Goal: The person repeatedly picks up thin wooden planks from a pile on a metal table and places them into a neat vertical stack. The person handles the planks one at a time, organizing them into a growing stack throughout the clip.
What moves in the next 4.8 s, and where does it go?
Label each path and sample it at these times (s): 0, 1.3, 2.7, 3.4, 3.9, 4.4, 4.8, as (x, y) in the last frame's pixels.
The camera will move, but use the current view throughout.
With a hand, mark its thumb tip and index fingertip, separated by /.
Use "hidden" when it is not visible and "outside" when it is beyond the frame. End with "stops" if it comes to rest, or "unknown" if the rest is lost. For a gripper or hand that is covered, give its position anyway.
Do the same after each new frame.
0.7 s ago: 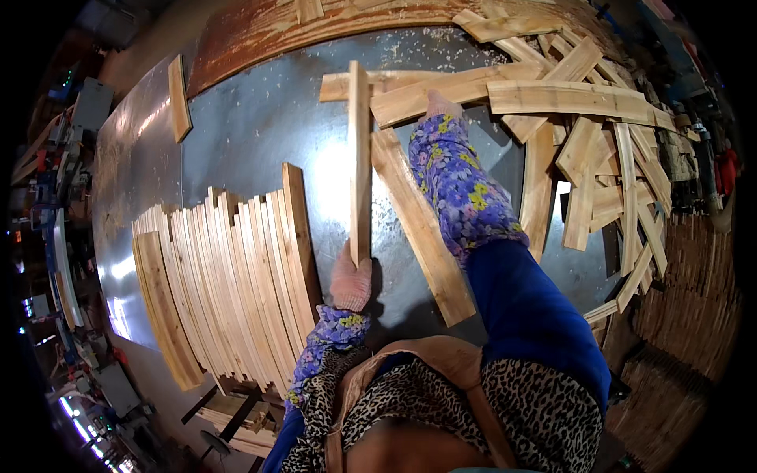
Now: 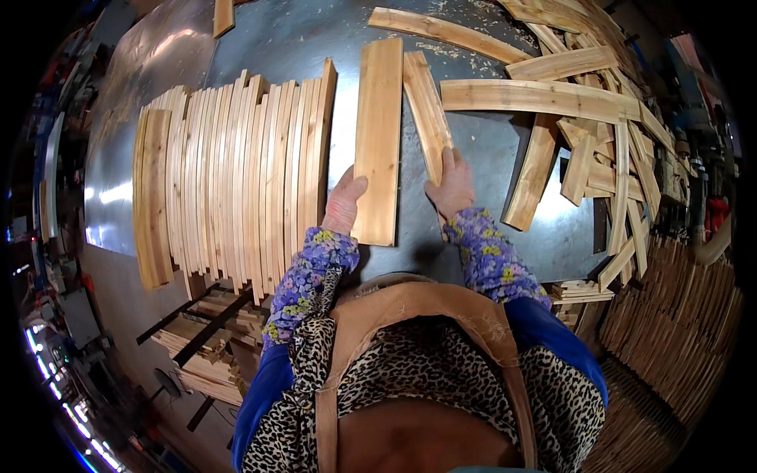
wide wooden plank: (378, 142) (340, 166) hidden hidden hidden hidden hidden
streaked wooden plank: (431, 128) (425, 126) (372, 144) (363, 166) hidden hidden hidden
long wooden plank: (550, 97) (550, 97) (550, 97) (436, 187) (360, 162) hidden hidden
broad wooden plank: hidden hidden hidden (548, 78) (480, 55) (389, 135) (381, 133)
grained wooden plank: hidden hidden hidden (528, 50) (528, 50) (528, 50) (385, 32)
left hand: (365, 179)/(374, 170) (403, 201)/(394, 175) (371, 204)/(352, 178) (437, 213)/(428, 206) (364, 224)/(341, 197) (379, 230)/(357, 197) (380, 230)/(361, 200)
right hand: (427, 183)/(446, 148) (493, 114)/(486, 120) (380, 243)/(384, 220) (452, 196)/(442, 205) (473, 63)/(470, 72) (413, 85)/(408, 63) (434, 50)/(433, 36)

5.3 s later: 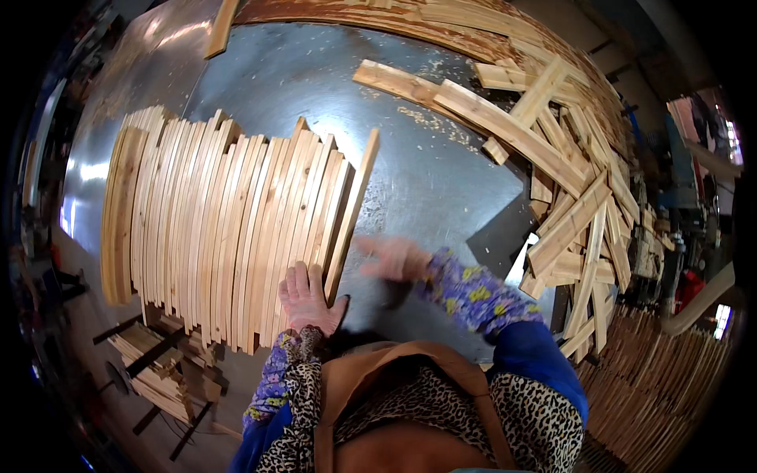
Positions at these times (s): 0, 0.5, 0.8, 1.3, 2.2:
light wooden plank: (515, 132) (452, 120) (391, 193) (348, 175) (256, 161)
knotty orange wooden plank: (416, 90) (416, 90) (416, 90) (377, 173) (432, 194)
left hand: (338, 300)/(314, 265) (342, 297)/(326, 262) (389, 279)/(360, 240) (352, 274)/(370, 233) (252, 247)/(253, 222)
right hand: (375, 246)/(378, 223) (459, 167)/(465, 151) (429, 147)/(436, 127) (386, 219)/(396, 205) (415, 277)/(425, 251)

